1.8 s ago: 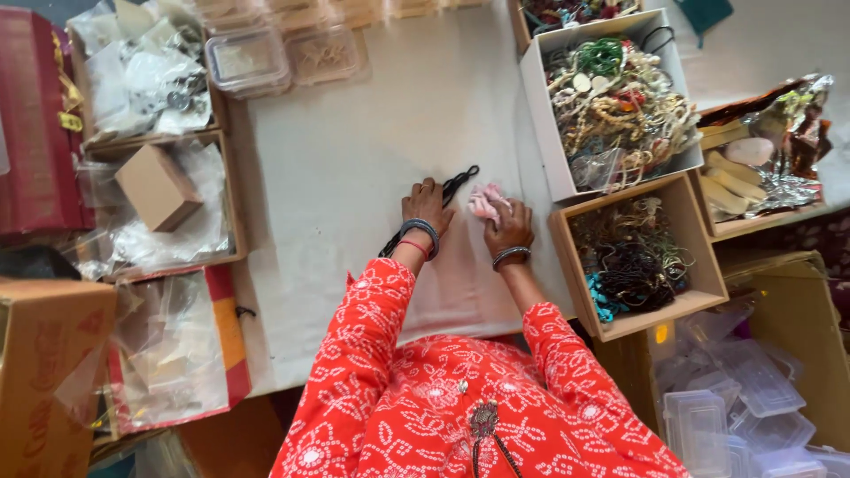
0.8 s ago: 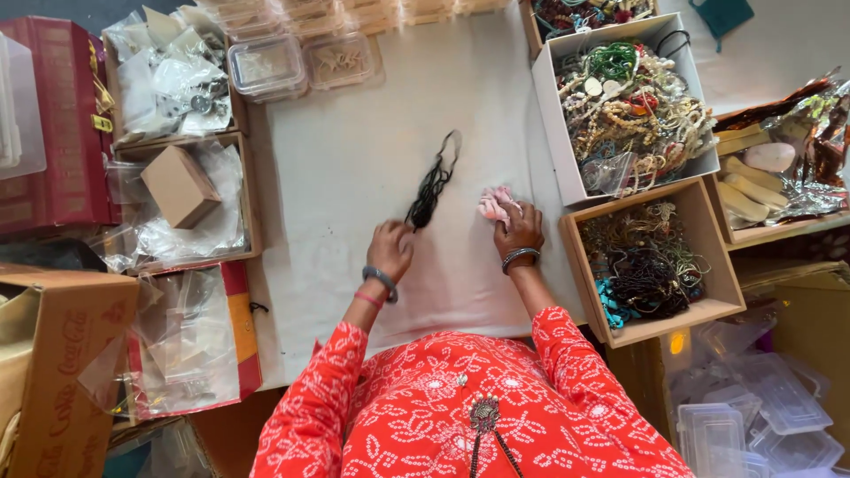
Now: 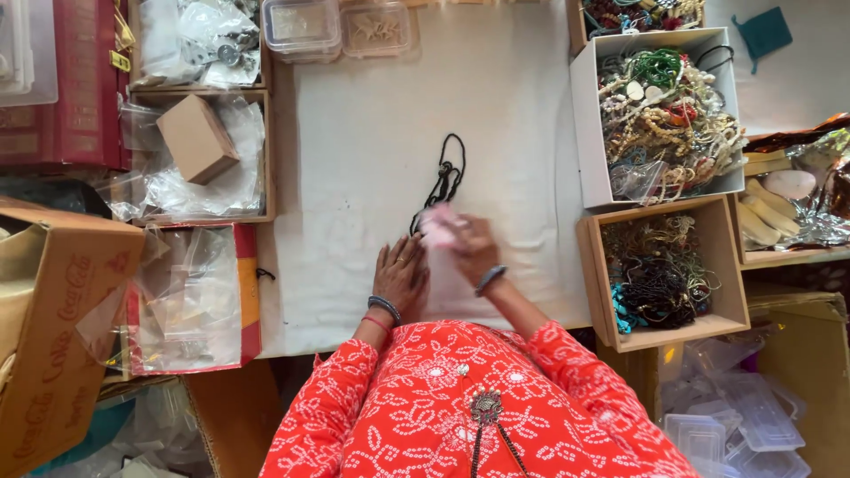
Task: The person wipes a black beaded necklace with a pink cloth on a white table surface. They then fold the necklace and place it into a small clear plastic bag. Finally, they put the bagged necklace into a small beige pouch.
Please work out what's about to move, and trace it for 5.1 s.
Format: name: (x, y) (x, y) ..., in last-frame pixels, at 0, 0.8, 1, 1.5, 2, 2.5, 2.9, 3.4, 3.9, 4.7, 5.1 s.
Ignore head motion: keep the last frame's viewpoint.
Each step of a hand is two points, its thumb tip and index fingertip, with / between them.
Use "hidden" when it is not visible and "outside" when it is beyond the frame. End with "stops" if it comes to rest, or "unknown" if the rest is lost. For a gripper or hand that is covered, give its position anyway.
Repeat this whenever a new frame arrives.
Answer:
black beaded necklace: (444, 183) (451, 182) (441, 199) (449, 185) (464, 176) (479, 160) (469, 147) (449, 192) (452, 206) stops
pink cloth: (440, 226) (414, 235) (469, 172) (506, 200) (510, 199) (508, 199) (507, 199) (479, 196) (490, 152) (475, 164) (475, 162)
left hand: (426, 270)/(424, 243) (425, 273)/(423, 250) (424, 274)/(423, 246) (412, 230)/(410, 222) (450, 182)/(458, 171) (486, 137)/(482, 129) (454, 189)/(459, 186) (436, 271)/(437, 247) (431, 275)/(431, 257) stops
right hand: (460, 240)/(454, 216) (436, 230)/(417, 218) (476, 186)/(464, 172) (515, 214)/(514, 196) (518, 215)/(519, 198) (517, 213)/(518, 197) (515, 214)/(516, 197) (479, 219)/(481, 203) (497, 170)/(489, 147) (478, 183)/(477, 165) (490, 171)/(478, 153)

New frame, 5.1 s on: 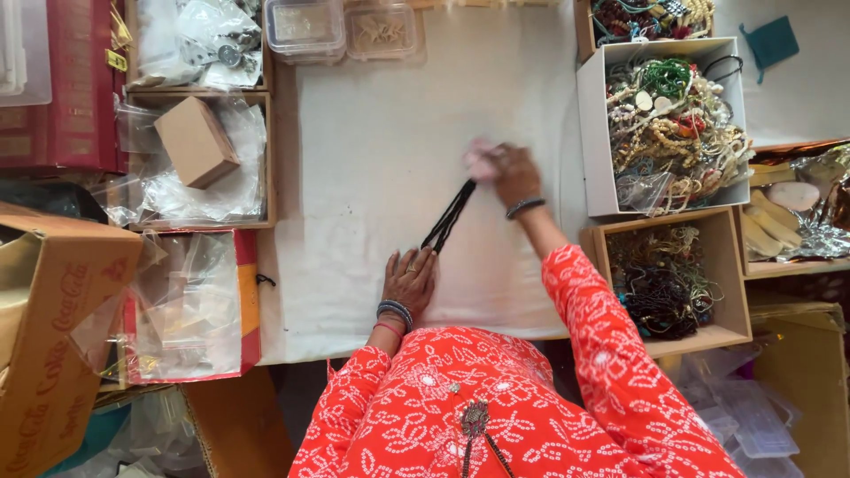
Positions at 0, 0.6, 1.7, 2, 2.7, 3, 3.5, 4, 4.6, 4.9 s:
black beaded necklace: (456, 208) (468, 188) (467, 200) (468, 210) (473, 208) (476, 205) (478, 207) (462, 224) (443, 223) (434, 222)
pink cloth: (481, 159) (453, 192) (450, 209) (521, 165) (538, 253) stops
left hand: (431, 274)/(433, 252) (429, 273)/(432, 250) (431, 273)/(432, 250) (432, 273)/(433, 251) (396, 246)/(394, 236) (397, 255)/(398, 248) (415, 235)/(417, 220) (461, 240)/(457, 218) (433, 212)/(438, 223) (416, 193)/(426, 225)
right hand: (496, 170)/(485, 150) (471, 200)/(456, 187) (470, 208)/(452, 197) (527, 185)/(520, 162) (450, 241)/(443, 232) (435, 247)/(433, 240) (439, 242)/(442, 237) (466, 220)/(464, 218) (452, 226)/(449, 216) (442, 232)/(439, 218)

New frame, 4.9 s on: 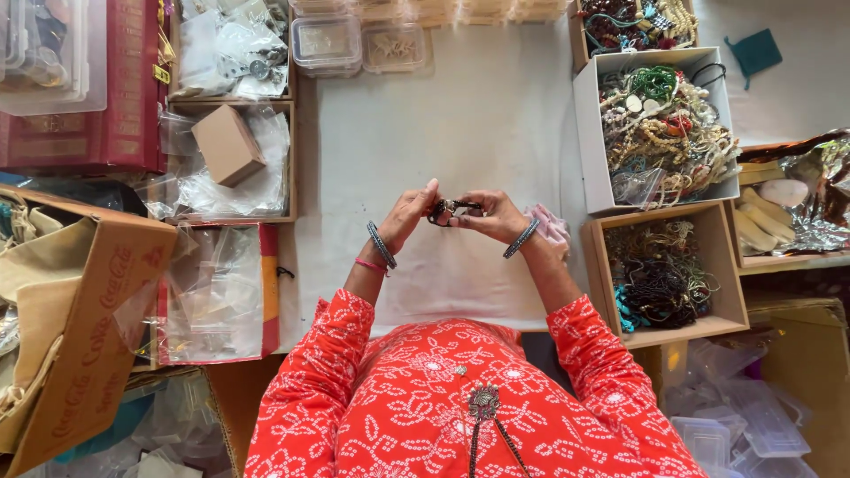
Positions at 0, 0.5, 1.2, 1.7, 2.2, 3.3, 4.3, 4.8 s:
black beaded necklace: (449, 210) (448, 213) (455, 195) (466, 202) (470, 192) (466, 215) (434, 209) (443, 226)
left hand: (432, 182)/(441, 213) (452, 187)/(448, 207) (419, 189)/(413, 196) (427, 198)/(426, 203) (422, 191)/(424, 190) (435, 232)/(435, 227) (447, 181)/(453, 200) (439, 198)/(453, 223)
right hand: (456, 220)/(453, 208) (471, 211)/(472, 203) (505, 183)/(504, 177) (509, 174)/(504, 169) (520, 153)/(514, 147) (504, 194)/(496, 156) (454, 214)/(450, 180) (473, 198)/(469, 195)

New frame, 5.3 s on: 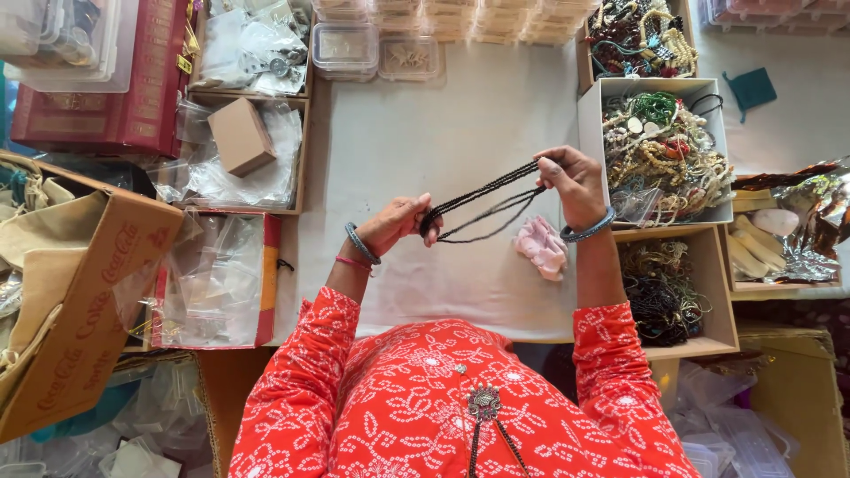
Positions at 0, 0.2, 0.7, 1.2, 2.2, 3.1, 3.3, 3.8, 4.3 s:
black beaded necklace: (483, 203) (480, 201) (456, 200) (467, 200) (452, 187) (456, 196) (451, 196) (455, 209) (460, 211)
left hand: (426, 196)/(437, 226) (409, 190)/(428, 212) (421, 167)/(453, 178) (451, 185)/(469, 204) (448, 191)/(458, 176) (460, 201)/(461, 188) (444, 192)/(443, 183) (431, 198)/(431, 196) (419, 196)/(421, 193)
right hand: (541, 162)/(535, 160) (542, 170)/(537, 166) (481, 218)/(476, 203) (473, 198)/(465, 181) (466, 219)/(459, 205) (465, 214)/(464, 200) (477, 213)/(471, 209) (492, 216)/(488, 212) (510, 209)/(506, 199)

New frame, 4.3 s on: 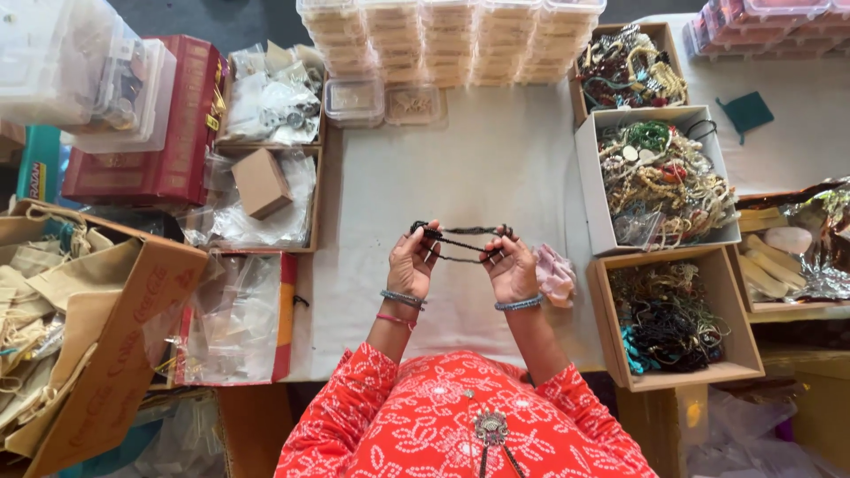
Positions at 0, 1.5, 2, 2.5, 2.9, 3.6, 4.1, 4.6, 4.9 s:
black beaded necklace: (458, 240) (458, 242) (440, 237) (442, 237) (447, 240) (446, 248) (446, 241) (452, 210) (453, 201)
left hand: (418, 228)/(420, 225) (453, 247)/(454, 242) (431, 233)/(431, 230) (435, 232)/(444, 230) (470, 259)/(462, 239) (450, 251)/(453, 244) (450, 247)/(449, 242) (452, 217)/(451, 211) (437, 215)/(435, 207)
right hand: (507, 235)/(502, 226) (481, 239)/(478, 218) (474, 252)/(474, 247) (471, 250)/(454, 244) (467, 245)/(455, 219) (460, 255)/(456, 237) (458, 248)/(457, 237) (463, 216)/(465, 205) (486, 222)/(486, 210)

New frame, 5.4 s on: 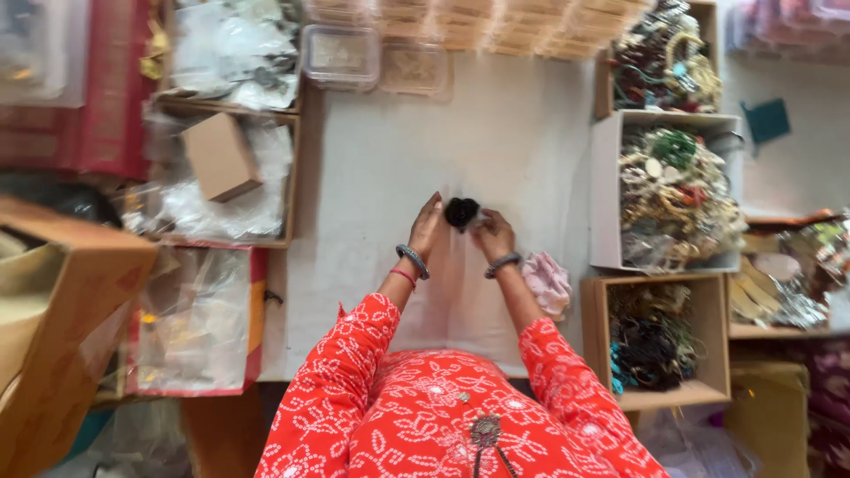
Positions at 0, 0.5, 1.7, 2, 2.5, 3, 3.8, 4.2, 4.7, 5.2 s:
small clear plastic bag: hidden hidden hidden hidden (158, 305) (238, 278) (424, 249) (436, 255) (411, 265) (434, 275)
left hand: (440, 203)/(439, 192) (384, 283)/(389, 273) (166, 344)/(132, 335) (189, 301)/(175, 300) (140, 312)/(116, 291) (204, 294)/(168, 255) (391, 256)/(392, 248) (413, 268)/(416, 281) (387, 262)/(397, 263) (411, 273)/(408, 276)
right hand: (482, 226)/(485, 209) (502, 231)/(512, 211) (503, 262)/(512, 250) (505, 263)/(514, 252) (503, 263)/(511, 252) (503, 259)/(513, 246) (458, 260)/(457, 260) (476, 258)/(476, 257) (444, 296)/(467, 242) (455, 260)/(458, 245)

